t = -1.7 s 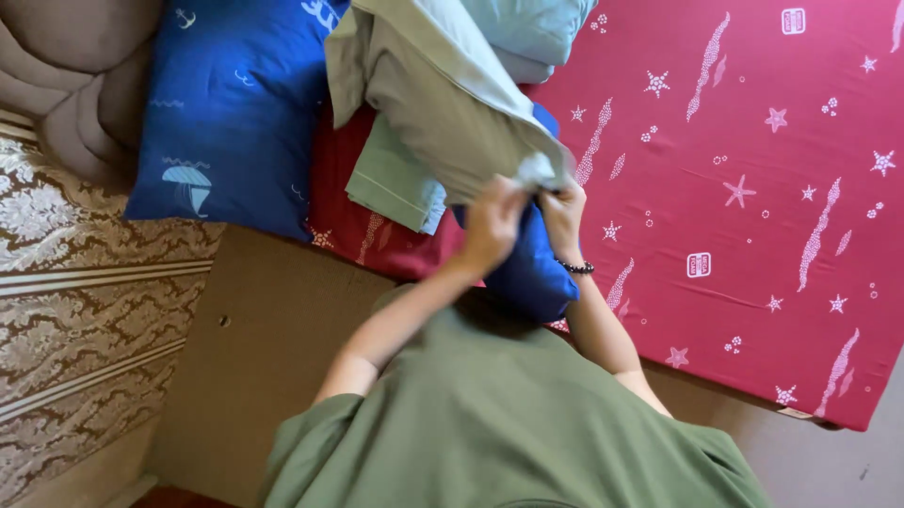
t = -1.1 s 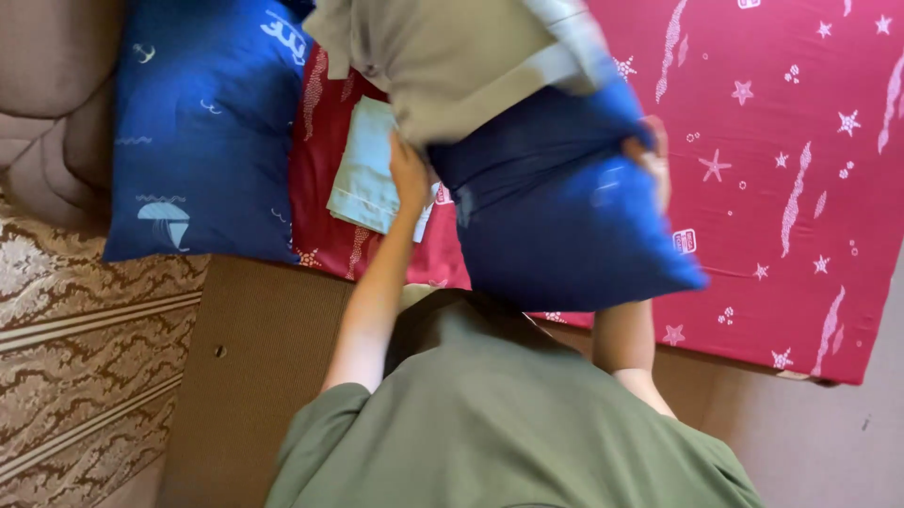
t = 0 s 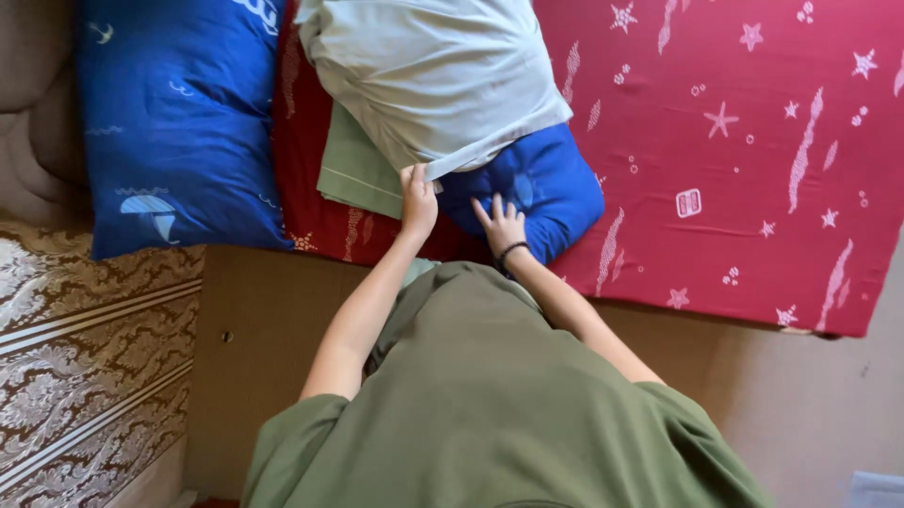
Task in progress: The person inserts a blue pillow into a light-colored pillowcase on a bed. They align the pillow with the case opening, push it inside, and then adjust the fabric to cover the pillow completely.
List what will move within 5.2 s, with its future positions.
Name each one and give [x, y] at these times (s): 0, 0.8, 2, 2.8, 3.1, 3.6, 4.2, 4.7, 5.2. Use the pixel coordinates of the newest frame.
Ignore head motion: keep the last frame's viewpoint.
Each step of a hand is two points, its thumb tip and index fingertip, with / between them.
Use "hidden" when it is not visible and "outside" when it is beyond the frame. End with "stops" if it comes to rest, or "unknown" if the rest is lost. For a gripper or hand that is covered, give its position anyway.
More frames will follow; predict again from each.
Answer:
blue pillow: [530, 181] [557, 235] [550, 193] [592, 160] [535, 177] [515, 219] [586, 106] [483, 126] [482, 135]
pale gray-green pillowcase: [431, 78] [392, 81] [385, 61] [426, 91] [386, 56] [397, 69] [332, 59] [341, 90] [342, 113]
left hand: [427, 178]/[427, 166] [566, 203]/[567, 175] [482, 168]/[468, 154] [495, 259]/[487, 251] [458, 96]/[426, 50] [565, 143]/[572, 120] outside/[451, 21] [409, 227]/[403, 220] [436, 173]/[433, 176]
right hand: [492, 219]/[474, 193] [583, 176]/[584, 150] [604, 128]/[610, 107] [629, 114]/[620, 98] [587, 119]/[584, 104] [546, 165]/[532, 114] [684, 115]/[714, 103] [508, 204]/[499, 203] [471, 188]/[473, 150]

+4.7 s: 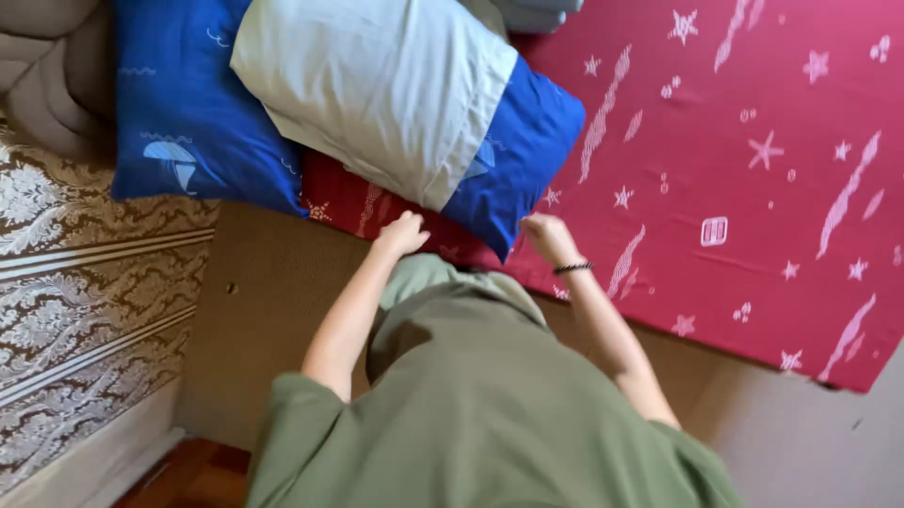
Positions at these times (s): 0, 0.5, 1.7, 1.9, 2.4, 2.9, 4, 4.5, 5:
blue pillow: [516, 148] [513, 156] [594, 187] [618, 165] [588, 133] [489, 191] [549, 187] [522, 220] [569, 237]
pale gray-green pillowcase: [381, 92] [379, 114] [400, 131] [408, 136] [437, 105] [359, 135] [372, 187] [362, 203] [381, 179]
left hand: [427, 236]/[421, 228] [461, 186]/[458, 189] [556, 189]/[553, 183] [566, 210]/[567, 195] [524, 236]/[526, 207] [427, 193]/[414, 183] [495, 219]/[475, 219] [467, 183]/[463, 189] [541, 168]/[555, 164]
right hand: [528, 229]/[520, 226] [494, 206]/[501, 169] [545, 187]/[545, 175] [572, 165]/[581, 139] [533, 199]/[525, 188] [477, 223]/[485, 185] [503, 214]/[503, 210] [524, 201]/[539, 149] [557, 212]/[566, 209]

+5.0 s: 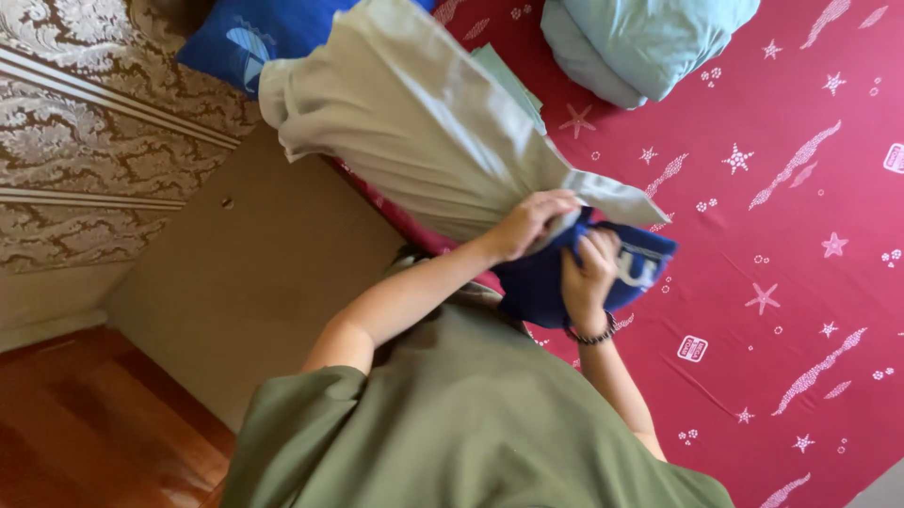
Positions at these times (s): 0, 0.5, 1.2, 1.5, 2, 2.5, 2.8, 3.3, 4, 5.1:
blue pillow: [565, 271] [651, 266] [664, 265] [641, 264] [660, 240] [653, 237] [662, 204] [773, 237] [684, 230] [584, 285]
pale gray-green pillowcase: [424, 134] [481, 148] [493, 153] [504, 149] [517, 136] [534, 130] [494, 102] [581, 139] [523, 131] [622, 104]
left hand: [569, 201]/[583, 205] [592, 246]/[592, 243] [588, 205]/[585, 205] [592, 178]/[593, 177] [485, 99]/[483, 71] [508, 82]/[502, 78] [638, 170]/[642, 138] [567, 254]/[584, 225] [603, 116]/[594, 131] [696, 251]/[711, 239]
right hand: [563, 247]/[574, 247] [620, 255]/[621, 249] [622, 246]/[625, 244] [652, 253]/[657, 249] [588, 176]/[593, 168] [677, 241]/[709, 243] [706, 229]/[719, 247] [691, 335]/[707, 371] [732, 368]/[716, 350] [666, 265]/[694, 248]

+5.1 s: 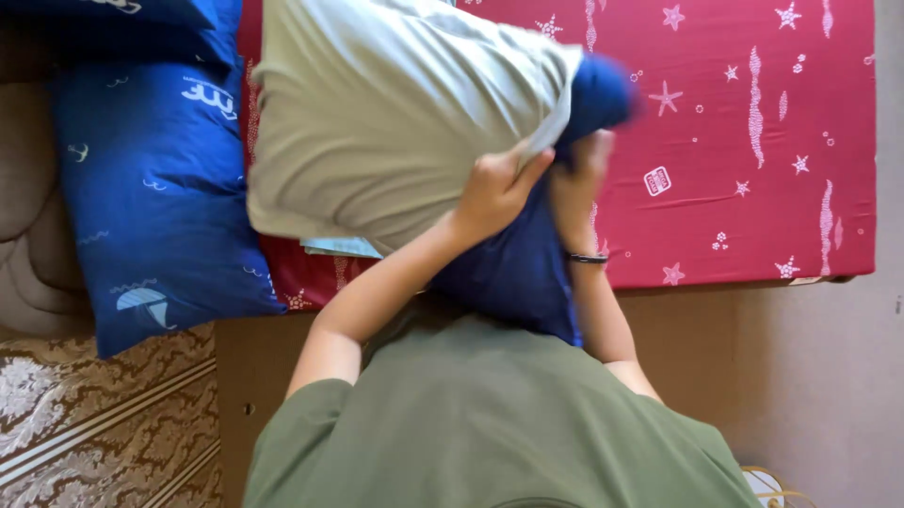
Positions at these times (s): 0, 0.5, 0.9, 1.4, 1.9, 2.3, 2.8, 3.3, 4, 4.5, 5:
blue pillow: [530, 233] [485, 179] [465, 206] [500, 201] [460, 237] [460, 239] [472, 255] [482, 258] [454, 251] [460, 254] [462, 230]
pale gray-green pillowcase: [395, 120] [490, 61] [485, 107] [476, 104] [444, 125] [433, 126] [441, 123] [427, 129] [414, 107] [418, 125] [449, 109]
left hand: [553, 155]/[556, 132] [399, 188]/[404, 176] [399, 165]/[406, 170] [426, 190]/[440, 186] [388, 237]/[390, 235] [435, 209]/[435, 196] [455, 205]/[455, 203] [477, 218]/[478, 216] [411, 231]/[407, 222] [470, 234]/[477, 228] [466, 168]/[465, 151]
right hand: [566, 160]/[568, 131] [482, 268]/[458, 267] [462, 269]/[448, 223] [480, 170]/[471, 153] [460, 249]/[454, 221] [479, 226]/[475, 213] [434, 262]/[445, 223] [451, 226]/[453, 214] [502, 199]/[501, 190] [501, 195]/[497, 188] [479, 190]/[496, 200]

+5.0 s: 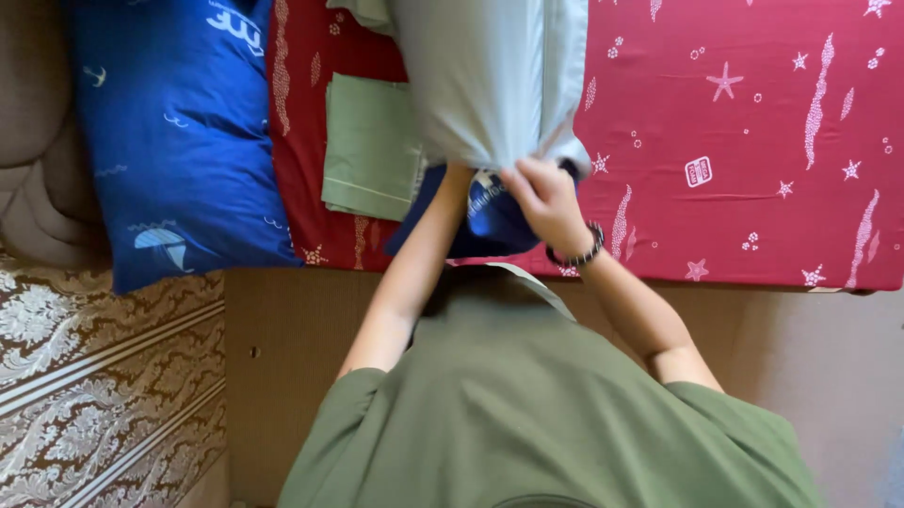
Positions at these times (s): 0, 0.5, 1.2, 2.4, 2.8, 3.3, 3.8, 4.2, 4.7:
blue pillow: [480, 209] [487, 216] [415, 120] [445, 132] [438, 135] [384, 133] [421, 170] [411, 153] [422, 121]
pale gray-green pillowcase: [487, 78] [510, 82] [545, 71] outside outside [491, 35] [496, 32] [492, 37] [531, 45]
left hand: [492, 141]/[495, 123] [552, 280]/[556, 205] [419, 34]/outside [464, 57]/[451, 1] [440, 74]/[427, 11] [382, 73]/[358, 31] [452, 169]/[438, 86] [499, 138]/[514, 113] [513, 159]/[535, 133]
right hand: [509, 173]/[526, 186] [615, 118]/[592, 123] [518, 141]/[511, 123] [617, 20]/[563, 22] [600, 61]/[549, 39] [494, 162]/[485, 161] [529, 156]/[531, 153] [517, 171]/[519, 160] [545, 162]/[550, 151]

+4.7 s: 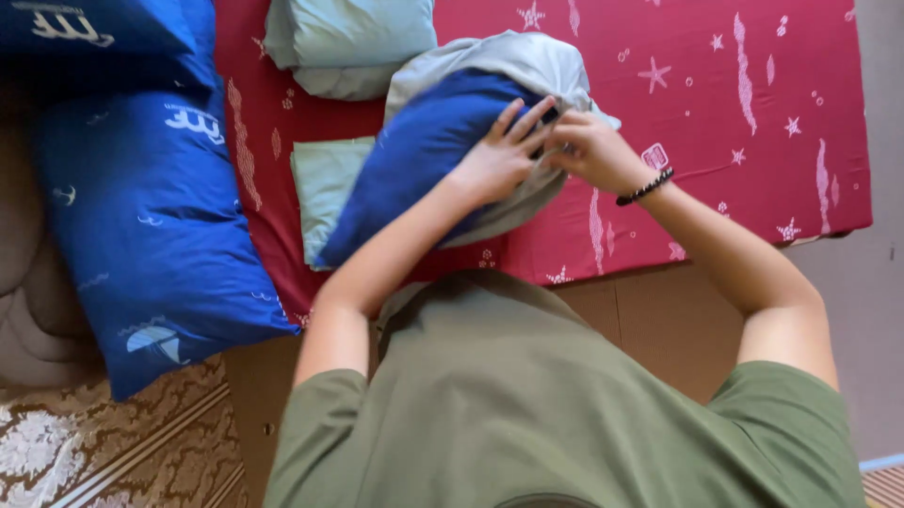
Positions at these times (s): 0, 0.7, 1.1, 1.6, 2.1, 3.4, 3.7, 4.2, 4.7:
blue pillow: [431, 155] [409, 190] [431, 184] [457, 175] [489, 126] [453, 243] [449, 234] [446, 253] [456, 287]
pale gray-green pillowcase: [516, 71] [483, 96] [475, 95] [466, 102] [492, 226] [443, 150] [442, 141] [444, 154] [436, 132]
left hand: [519, 170]/[533, 144] [522, 216]/[534, 202] [525, 244]/[519, 243] [417, 240]/[413, 228] [476, 207]/[473, 207] [442, 300]/[437, 293] [460, 292]/[457, 287] [399, 225]/[386, 203] [395, 262]/[390, 253]
right hand: [550, 164]/[553, 153] [521, 180]/[488, 136] [534, 173]/[503, 132] [564, 187]/[535, 164] [493, 185]/[482, 124] [459, 290]/[437, 278] [441, 256]/[435, 251] [477, 218]/[486, 210] [503, 259]/[513, 255]

